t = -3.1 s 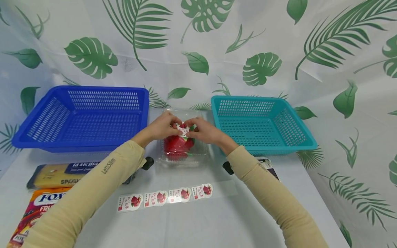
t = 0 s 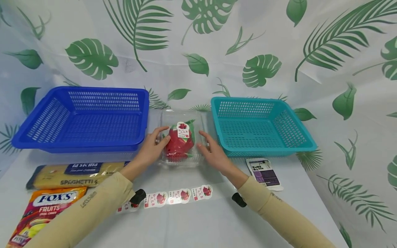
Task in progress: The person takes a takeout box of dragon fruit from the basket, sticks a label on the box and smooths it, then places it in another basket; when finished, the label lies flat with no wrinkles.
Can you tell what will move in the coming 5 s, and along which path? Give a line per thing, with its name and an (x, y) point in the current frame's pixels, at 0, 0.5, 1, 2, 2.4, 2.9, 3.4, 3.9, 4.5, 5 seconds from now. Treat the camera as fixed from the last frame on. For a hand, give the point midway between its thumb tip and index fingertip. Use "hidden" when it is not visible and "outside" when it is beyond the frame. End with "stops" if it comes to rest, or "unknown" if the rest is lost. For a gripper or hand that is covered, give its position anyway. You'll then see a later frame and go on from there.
clear plastic takeout box of dragon fruit with label: (181, 139) (180, 140) (183, 141) (187, 129) (195, 120) (216, 87) (209, 90) (241, 98) (262, 120) (260, 126)
left hand: (177, 131) (177, 133) (179, 134) (182, 122) (189, 113) (217, 139) (231, 132) stops
right hand: (205, 137) (205, 135) (204, 136) (212, 122) (223, 111) (245, 85) (240, 86) (269, 89) (286, 108) (280, 116)

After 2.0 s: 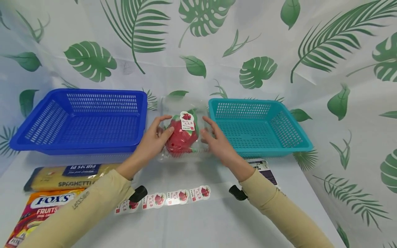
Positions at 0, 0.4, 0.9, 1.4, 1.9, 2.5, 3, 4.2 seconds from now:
clear plastic takeout box of dragon fruit with label: (184, 130) (193, 121) (213, 89) (207, 91) (237, 99) (258, 120) (257, 126) (253, 128)
left hand: (180, 122) (187, 114) (215, 139) (229, 133) stops
right hand: (209, 122) (220, 112) (242, 86) (236, 87) (265, 90) (282, 109) (276, 117) (273, 124)

